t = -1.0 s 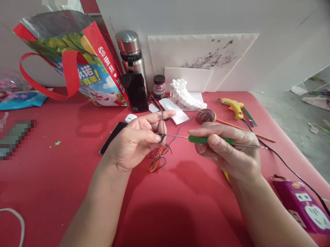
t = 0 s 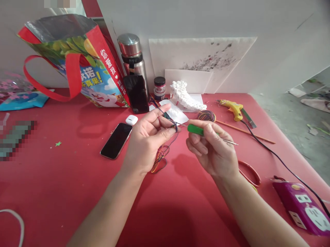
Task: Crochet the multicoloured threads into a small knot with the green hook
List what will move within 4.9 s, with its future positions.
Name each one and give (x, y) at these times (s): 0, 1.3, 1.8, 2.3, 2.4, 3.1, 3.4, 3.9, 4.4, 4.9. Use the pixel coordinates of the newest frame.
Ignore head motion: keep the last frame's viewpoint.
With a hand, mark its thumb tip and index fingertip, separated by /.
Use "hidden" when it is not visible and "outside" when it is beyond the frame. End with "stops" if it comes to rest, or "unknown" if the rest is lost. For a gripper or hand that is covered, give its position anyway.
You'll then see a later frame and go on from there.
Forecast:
green-handled crochet hook: (202, 132) (198, 145) (183, 142) (183, 141) (183, 142) (180, 144) (179, 144) (178, 145) (177, 142) (181, 145)
multicoloured thread crochet piece: (175, 128) (176, 140) (172, 144) (173, 142) (172, 143) (171, 146) (170, 146) (170, 146) (169, 143) (171, 146)
left hand: (180, 128)/(173, 106) (182, 141)/(177, 122) (181, 146)/(171, 128) (179, 145)/(170, 127) (179, 145)/(170, 127) (179, 150)/(170, 129) (179, 151)/(170, 129) (178, 150)/(169, 130) (178, 148)/(169, 129) (180, 150)/(171, 130)
right hand: (204, 124)/(193, 122) (193, 139)/(188, 137) (180, 137)/(175, 138) (181, 139)/(176, 136) (181, 139)/(175, 136) (179, 142)/(173, 137) (179, 143)/(172, 137) (178, 143)/(172, 137) (178, 141)/(170, 136) (180, 142)/(173, 139)

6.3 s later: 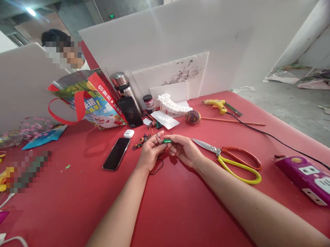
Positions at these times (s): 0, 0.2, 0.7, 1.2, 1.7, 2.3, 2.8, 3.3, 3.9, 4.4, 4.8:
green-handled crochet hook: (171, 141) (171, 141) (170, 138) (171, 140) (171, 144) (174, 151) (172, 157) (174, 153) (173, 154) (174, 155) (180, 152)
multicoloured thread crochet piece: (164, 144) (164, 144) (163, 143) (163, 143) (163, 144) (162, 151) (163, 152) (163, 150) (164, 154) (162, 154) (160, 156)
left hand: (169, 144)/(164, 132) (168, 144)/(163, 133) (164, 142)/(162, 133) (165, 142)/(161, 133) (166, 144)/(161, 130) (164, 148)/(155, 131) (164, 149)/(160, 132) (164, 148)/(158, 136) (165, 150)/(160, 137) (164, 151)/(158, 137) (163, 153)/(158, 137)
right hand: (170, 138)/(165, 138) (170, 138)/(165, 137) (170, 136)/(164, 135) (170, 136)/(165, 136) (169, 140)/(167, 138) (171, 149)/(166, 146) (168, 157)/(161, 149) (172, 152)/(164, 147) (170, 154)/(163, 149) (171, 154)/(163, 149) (176, 152)/(170, 147)

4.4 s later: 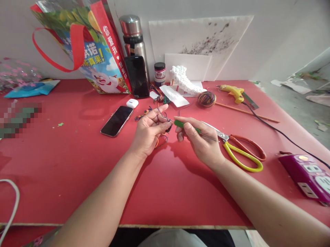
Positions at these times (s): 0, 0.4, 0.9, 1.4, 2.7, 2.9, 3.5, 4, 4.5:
green-handled crochet hook: (187, 127) (194, 125) (200, 125) (203, 126) (189, 128) (196, 126) (201, 127) (196, 124) (195, 125)
multicoloured thread crochet piece: (169, 126) (167, 127) (166, 129) (166, 132) (172, 127) (167, 126) (160, 128) (171, 127) (168, 125)
left hand: (173, 122)/(168, 108) (172, 124)/(168, 107) (171, 127)/(172, 109) (171, 129)/(176, 115) (177, 124)/(173, 111) (172, 122)/(169, 108) (162, 125)/(171, 112) (175, 125)/(173, 111) (172, 122)/(171, 111)
right hand: (184, 124)/(174, 120) (190, 124)/(183, 118) (194, 125)/(189, 120) (199, 125)/(192, 122) (185, 127)/(176, 120) (192, 124)/(182, 119) (197, 125)/(188, 120) (195, 120)/(186, 117) (193, 121)/(184, 121)

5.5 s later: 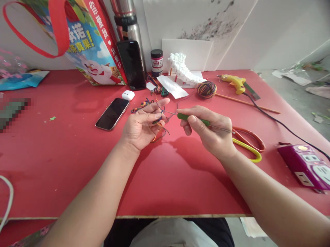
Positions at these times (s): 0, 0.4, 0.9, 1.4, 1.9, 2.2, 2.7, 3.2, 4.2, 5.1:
green-handled crochet hook: (194, 119) (196, 121) (198, 119) (197, 114) (195, 116) (186, 122) (195, 120) (200, 118) (196, 127) (204, 117)
multicoloured thread crochet piece: (158, 119) (154, 120) (154, 120) (167, 117) (165, 119) (168, 120) (160, 119) (156, 121) (174, 129) (175, 118)
left hand: (162, 114)/(166, 101) (156, 116)/(165, 106) (156, 117)/(164, 106) (173, 120)/(172, 102) (172, 114)/(170, 104) (172, 113)/(170, 103) (163, 113)/(166, 103) (160, 116)/(167, 108) (187, 128)/(183, 113) (178, 117)/(175, 104)
right hand: (187, 117)/(177, 113) (190, 119)/(179, 115) (193, 116)/(184, 113) (193, 107)/(186, 110) (191, 110)/(183, 112) (180, 119)/(173, 114) (189, 118)/(178, 114) (197, 114)/(187, 114) (178, 123)/(170, 122) (186, 112)/(179, 109)

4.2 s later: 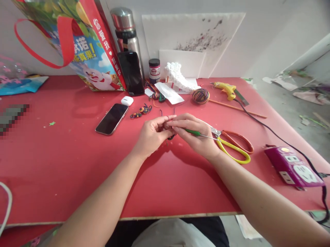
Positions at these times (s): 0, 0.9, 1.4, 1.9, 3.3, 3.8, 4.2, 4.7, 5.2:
green-handled crochet hook: (191, 132) (198, 123) (196, 124) (197, 123) (193, 128) (194, 125) stops
multicoloured thread crochet piece: (171, 134) (172, 124) (169, 124) (170, 121) (173, 124) stops
left hand: (183, 133)/(180, 119) (175, 122)/(172, 111) (172, 122)/(169, 109) (175, 123)/(168, 107) (177, 125)/(170, 106) (174, 119)/(168, 108) (172, 122)/(168, 110) stops
right hand: (174, 129)/(167, 127) (182, 118)/(176, 116) (180, 120)/(174, 118) (179, 119)/(175, 116) (177, 123)/(170, 120) (176, 123)/(176, 118) (175, 124)/(176, 121) (174, 126)/(177, 119) (176, 124)/(179, 120)

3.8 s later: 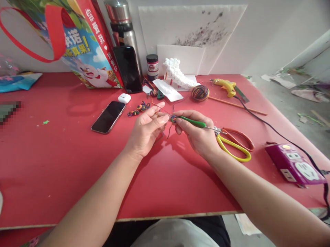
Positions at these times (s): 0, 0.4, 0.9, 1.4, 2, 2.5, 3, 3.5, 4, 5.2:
left hand: (172, 117)/(166, 105) (171, 120)/(167, 107) (172, 121)/(166, 107) (171, 119)/(167, 108) (173, 119)/(163, 103) (171, 119)/(164, 104) (176, 119)/(164, 102) (174, 120)/(161, 97) (170, 117)/(163, 101) (173, 119)/(166, 105)
right hand: (175, 120)/(175, 116) (174, 121)/(175, 119) (172, 124)/(175, 116) (175, 122)/(178, 117) (175, 122)/(177, 116) (175, 123)/(178, 118) (176, 120)/(180, 115) (179, 118)/(174, 116) (181, 115)/(178, 112) (176, 121)/(179, 117)

